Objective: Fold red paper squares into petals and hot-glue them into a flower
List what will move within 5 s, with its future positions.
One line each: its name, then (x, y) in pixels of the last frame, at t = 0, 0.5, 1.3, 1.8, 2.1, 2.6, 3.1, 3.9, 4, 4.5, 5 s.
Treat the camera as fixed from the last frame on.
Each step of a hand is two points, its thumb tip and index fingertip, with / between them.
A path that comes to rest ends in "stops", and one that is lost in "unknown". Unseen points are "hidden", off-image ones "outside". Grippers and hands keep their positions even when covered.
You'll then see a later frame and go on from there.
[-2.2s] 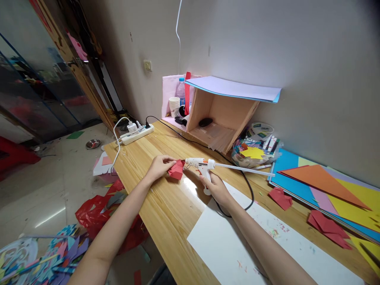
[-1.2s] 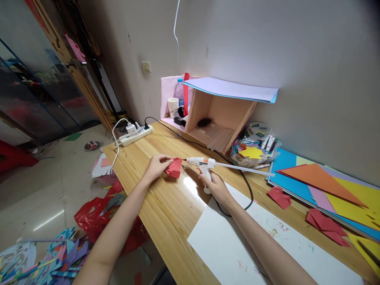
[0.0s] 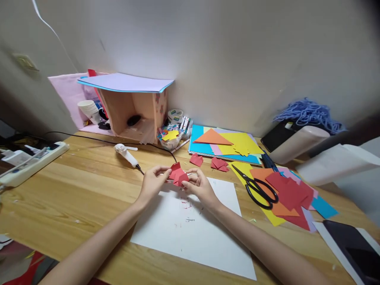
folded red paper piece: (178, 175) (179, 180) (176, 184) (180, 191) (179, 190) (179, 189) (180, 193) (182, 196) (181, 196) (176, 184) (180, 188)
left hand: (174, 170)/(172, 170) (172, 177)/(172, 177) (175, 180)/(174, 185) (179, 186)/(179, 190) (178, 185)/(177, 188) (177, 185)/(177, 188) (179, 187)/(177, 192) (180, 189)/(182, 193) (179, 189)/(182, 193) (174, 181)/(175, 185) (178, 184)/(178, 186)
right hand: (184, 183)/(188, 176) (185, 184)/(190, 181) (184, 183)/(186, 184) (180, 189)/(184, 191) (182, 188)/(183, 191) (181, 187)/(183, 187) (181, 185)/(182, 187) (182, 187)/(182, 188) (182, 187)/(183, 188) (186, 178)/(185, 181) (182, 186)/(182, 188)

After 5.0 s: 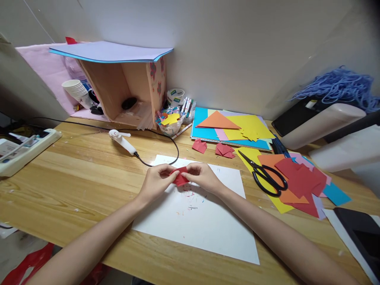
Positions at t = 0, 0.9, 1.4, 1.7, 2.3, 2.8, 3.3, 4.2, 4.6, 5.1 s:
white hot glue gun: (122, 141) (122, 141) (122, 141) (122, 141) (120, 142) (129, 152) (125, 159) (123, 160) stops
folded red paper piece: (180, 177) (178, 173) (170, 176) (127, 172) (102, 170) stops
left hand: (179, 173)/(178, 174) (173, 173)/(173, 161) (169, 170)/(170, 173) (126, 167)/(129, 170) (100, 164)/(104, 166) (97, 167)/(98, 171) stops
right hand: (183, 175)/(183, 176) (186, 170)/(184, 167) (173, 163)/(169, 164) (154, 155)/(153, 153) (121, 150)/(121, 152) (126, 164)/(129, 166) (123, 171)/(131, 176) (123, 172)/(126, 175) (123, 172)/(127, 175) (122, 172)/(130, 176)

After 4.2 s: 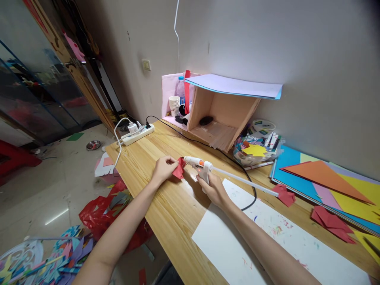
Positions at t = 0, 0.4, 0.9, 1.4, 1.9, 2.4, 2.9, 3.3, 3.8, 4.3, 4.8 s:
white hot glue gun: (201, 166) (201, 166) (201, 166) (202, 166) (202, 165) (202, 165) (202, 166) (202, 166) (201, 165) (191, 146) (192, 147)
folded red paper piece: (179, 168) (179, 168) (178, 166) (177, 165) (176, 165) (177, 165) (177, 165) (176, 164) (175, 163) (177, 163) (220, 183)
left hand: (177, 163)/(178, 165) (177, 163)/(178, 165) (176, 162)/(176, 164) (175, 160)/(176, 162) (175, 159)/(175, 161) (175, 159)/(175, 161) (175, 159)/(175, 161) (175, 159)/(175, 161) (174, 158)/(174, 160) (178, 157)/(177, 158) (223, 176)/(219, 178)
right hand: (198, 177)/(197, 180) (198, 177)/(198, 181) (198, 176)/(200, 183) (198, 176)/(201, 183) (198, 176)/(202, 183) (198, 176)/(200, 183) (198, 175)/(201, 183) (198, 175)/(201, 183) (199, 175)/(198, 179) (191, 153)/(190, 153) (237, 185)/(232, 183)

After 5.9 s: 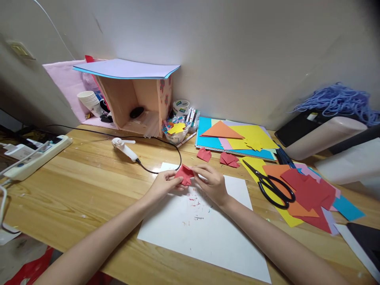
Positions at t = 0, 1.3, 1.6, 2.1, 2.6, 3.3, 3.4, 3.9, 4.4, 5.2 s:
folded red paper piece: (185, 176) (186, 183) (186, 185) (185, 184) (185, 185) (183, 181) (184, 181) (183, 176) stops
left hand: (187, 177)/(187, 178) (188, 183)/(190, 188) (189, 185)/(190, 190) (191, 185)/(190, 191) (187, 187)/(188, 190) (184, 184)/(187, 185) (185, 184)/(187, 187) (183, 179)/(183, 179) (184, 178)/(183, 181) (182, 175)/(180, 179)
right hand: (197, 174)/(189, 169) (190, 177)/(188, 180) (188, 178)/(191, 184) (187, 178)/(193, 186) (188, 180)/(190, 183) (188, 178)/(187, 180) (186, 180)/(187, 181) (190, 174)/(187, 179) (187, 178)/(187, 179) (186, 180)/(187, 185)

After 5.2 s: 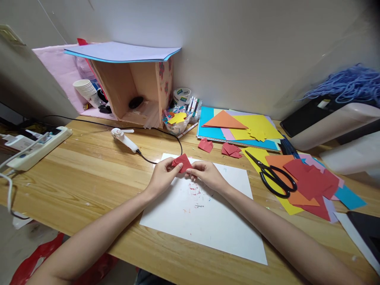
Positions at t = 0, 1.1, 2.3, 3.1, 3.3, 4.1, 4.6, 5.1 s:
folded red paper piece: (182, 165) (177, 160) (176, 159) (176, 162) (176, 162) (176, 160) (186, 153) (186, 155)
left hand: (183, 165)/(180, 169) (179, 161)/(178, 164) (177, 160)/(175, 165) (177, 160)/(174, 167) (177, 160)/(174, 167) (177, 160)/(176, 164) (173, 154)/(175, 158) (177, 158)/(177, 161)
right hand: (187, 170)/(187, 175) (197, 157)/(193, 160) (199, 149)/(196, 155) (172, 111)/(168, 112) (175, 109)/(167, 109) (182, 146)/(182, 152) (189, 155)/(190, 159) (191, 156)/(190, 159)

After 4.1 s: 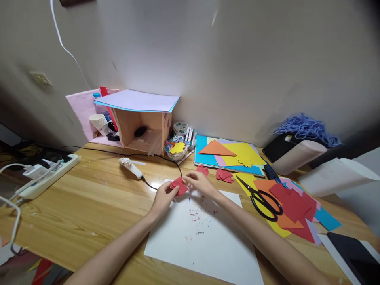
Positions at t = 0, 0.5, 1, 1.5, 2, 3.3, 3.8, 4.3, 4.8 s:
folded red paper piece: (179, 187) (187, 181) (188, 182) (188, 182) (188, 182) (178, 183) stops
heart-shaped red paper petal: (202, 170) (202, 170) (202, 170) (202, 170) (202, 170) (201, 173) (203, 170) (192, 172) (188, 176)
left hand: (180, 187)/(179, 191) (176, 182)/(177, 184) (180, 185)/(179, 188) (180, 185)/(179, 189) (173, 181)/(175, 176) (180, 185)/(181, 185) (181, 187)/(181, 184) (178, 184)/(178, 182) (181, 186)/(181, 181)
right hand: (184, 175)/(183, 179) (190, 182)/(191, 186) (191, 184)/(191, 186) (192, 183)/(191, 186) (192, 183)/(191, 186) (201, 178)/(196, 173) (203, 171)/(203, 173) (197, 176)/(196, 175) (193, 179)/(193, 182)

